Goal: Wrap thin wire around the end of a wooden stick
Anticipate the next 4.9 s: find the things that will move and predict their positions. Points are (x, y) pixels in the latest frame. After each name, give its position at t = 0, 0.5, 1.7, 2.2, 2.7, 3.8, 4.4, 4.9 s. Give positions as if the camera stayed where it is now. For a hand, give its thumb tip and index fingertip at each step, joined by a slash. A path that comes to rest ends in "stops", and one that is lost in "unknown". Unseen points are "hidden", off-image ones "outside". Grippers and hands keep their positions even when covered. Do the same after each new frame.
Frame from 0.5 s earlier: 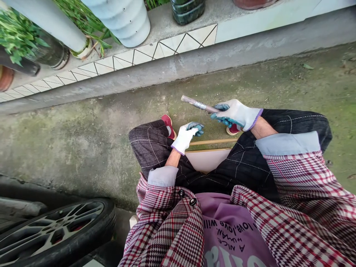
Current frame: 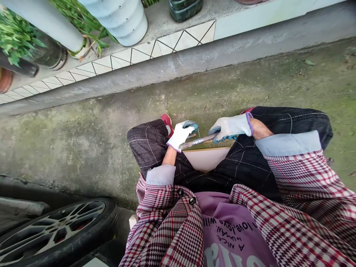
wooden stick: (201, 140) (206, 121) (204, 140) hidden hidden (201, 115) (200, 101) (200, 107)
thin silver wire: (199, 140) (202, 122) (200, 141) (203, 130) (199, 118) (195, 115) (197, 100) (197, 105)
right hand: (216, 141)/(216, 141) (214, 125)/(215, 123) (217, 136)/(217, 135) unknown

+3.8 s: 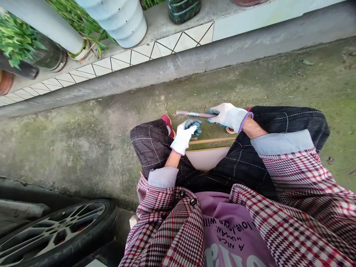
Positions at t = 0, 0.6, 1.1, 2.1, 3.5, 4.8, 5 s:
wooden stick: (200, 115) (199, 101) (198, 107) (197, 111) (185, 125) (183, 129) (186, 129)
thin silver wire: (194, 115) (195, 101) (196, 106) (195, 110) (183, 124) (186, 131) (189, 132)
right hand: (209, 121)/(210, 120) (206, 114)/(208, 116) (207, 119)/(207, 119) (208, 125)/(202, 119) (197, 148)/(209, 152) (211, 148)/(207, 142) (210, 143)/(205, 137)

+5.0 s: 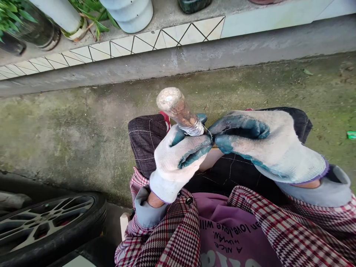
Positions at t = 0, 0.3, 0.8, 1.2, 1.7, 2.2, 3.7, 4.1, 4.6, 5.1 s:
wooden stick: (191, 125) (195, 125) (190, 128) (176, 140) (199, 138) (186, 146) (186, 142) (186, 142) (184, 142) (182, 141)
thin silver wire: (195, 128) (197, 128) (191, 131) (177, 141) (198, 140) (180, 142) (186, 142) (186, 143) (184, 143) (182, 142)
left hand: (208, 146)/(206, 138) (212, 150)/(209, 142) (200, 150)/(202, 148) (188, 156)/(186, 156) (189, 158)/(189, 155) (187, 151)/(188, 150) (181, 164)/(182, 158) (182, 166)/(182, 157) (180, 165)/(181, 159) (176, 162)/(177, 165)
right hand: (217, 142)/(212, 135) (216, 144)/(211, 136) (203, 135)/(206, 144) (187, 159)/(180, 141) (201, 148)/(196, 138) (201, 141)/(197, 134) (184, 160)/(184, 158) (184, 160)/(185, 161) (180, 160)/(184, 162) (182, 163)/(182, 162)

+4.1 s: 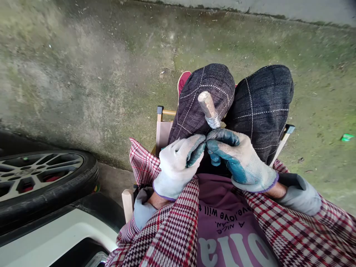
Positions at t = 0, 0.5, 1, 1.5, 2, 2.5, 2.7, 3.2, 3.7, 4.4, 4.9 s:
wooden stick: (214, 121) (212, 120) (210, 119) (203, 120) (205, 120) (204, 120) (204, 120) (204, 120) (202, 123) (199, 130) (199, 130)
thin silver wire: (214, 122) (212, 121) (210, 119) (203, 120) (204, 120) (204, 121) (204, 120) (204, 121) (202, 123) (199, 130) (198, 129)
left hand: (201, 149)/(203, 138) (199, 148)/(201, 141) (197, 145)/(196, 148) (197, 147)/(195, 148) (200, 150)/(199, 143) (201, 151)/(203, 144) (201, 152)/(203, 145) (202, 152)/(205, 144) (202, 151)/(202, 147) (204, 154)/(203, 147) (206, 154)/(206, 150)
right hand: (208, 144)/(207, 144) (204, 144)/(207, 147) (202, 146)/(204, 146) (197, 140)/(202, 145) (207, 145)/(203, 145) (208, 144)/(208, 148) (207, 144)/(208, 147) (206, 148)/(210, 151) (207, 148)/(208, 147) (212, 147)/(214, 145) (208, 152)/(207, 148)

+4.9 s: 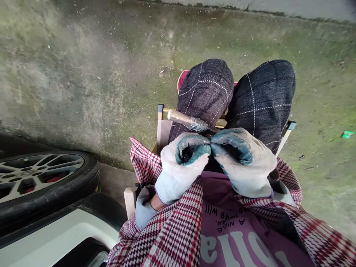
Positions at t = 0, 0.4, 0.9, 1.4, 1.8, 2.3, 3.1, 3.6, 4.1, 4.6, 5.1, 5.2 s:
wooden stick: (201, 126) (200, 127) (201, 127) (201, 126) (200, 127) (200, 129) (210, 109) (236, 63) (239, 94) (233, 77) (229, 98) (224, 111)
thin silver wire: (200, 126) (199, 127) (200, 126) (200, 126) (197, 127) (196, 129) (208, 108) (232, 58) (227, 93) (231, 73) (219, 97) (216, 109)
left hand: (209, 150)/(208, 146) (211, 148)/(210, 145) (208, 150)/(210, 142) (206, 149)/(208, 145) (209, 146)/(203, 143) (198, 151)/(200, 150) (198, 141)/(197, 140) (219, 97)/(216, 98) (235, 84)/(232, 81) (226, 92)/(226, 88) (224, 90)/(220, 87) (221, 96)/(220, 91)
right hand: (210, 149)/(209, 145) (213, 147)/(214, 146) (213, 148)/(215, 144) (216, 143)/(211, 135) (208, 141)/(203, 139) (208, 139)/(201, 134) (215, 130)/(215, 122) (239, 86)/(243, 89) (257, 111)/(248, 111) (241, 93)/(240, 92) (244, 114)/(241, 113) (243, 121)/(237, 120)

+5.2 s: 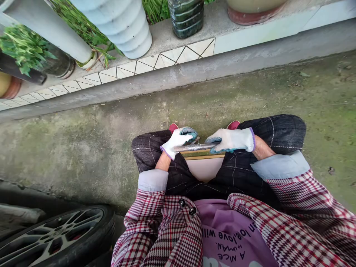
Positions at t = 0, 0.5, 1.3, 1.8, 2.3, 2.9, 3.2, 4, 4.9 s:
wooden stick: (198, 147) (203, 133) (198, 148) (204, 131) (200, 122) (201, 150) (204, 140) (206, 129) (203, 121)
thin silver wire: (194, 147) (199, 132) (194, 148) (200, 131) (196, 121) (197, 150) (200, 140) (201, 129) (199, 120)
left hand: (195, 137)/(195, 134) (195, 136)/(195, 134) (193, 137)/(197, 135) (194, 136)/(197, 133) (197, 135)/(198, 133) (197, 141)/(198, 140) (196, 139)/(199, 137) (198, 138)/(203, 135) (202, 140)/(203, 137)
right hand: (212, 152)/(211, 151) (215, 139)/(214, 137) (214, 150)/(211, 151) (215, 138)/(216, 136) (208, 134)/(209, 132) (217, 150)/(216, 152) (214, 144)/(214, 144) (216, 136)/(216, 135) (212, 131)/(212, 130)

